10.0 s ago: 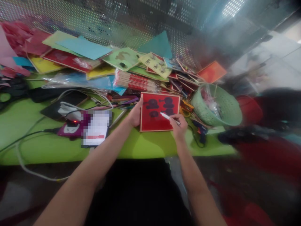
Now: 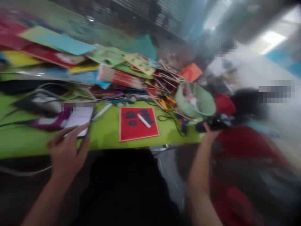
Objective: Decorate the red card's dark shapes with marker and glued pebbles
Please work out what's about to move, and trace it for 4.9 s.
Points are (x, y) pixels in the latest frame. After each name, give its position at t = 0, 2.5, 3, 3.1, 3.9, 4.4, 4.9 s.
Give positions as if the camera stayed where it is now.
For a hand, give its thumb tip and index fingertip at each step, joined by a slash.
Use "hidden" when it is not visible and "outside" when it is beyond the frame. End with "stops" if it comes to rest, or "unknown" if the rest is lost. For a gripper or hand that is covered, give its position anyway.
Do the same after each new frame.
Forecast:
white marker: (144, 121) (144, 121) (144, 121) (144, 121) (144, 121) (149, 116) (150, 118)
right hand: (205, 121)/(222, 121) (170, 135)/(170, 133) (170, 134)/(169, 134) (170, 133)/(169, 132) (168, 130)/(168, 129) (152, 124)/(154, 120) (152, 122)/(152, 122)

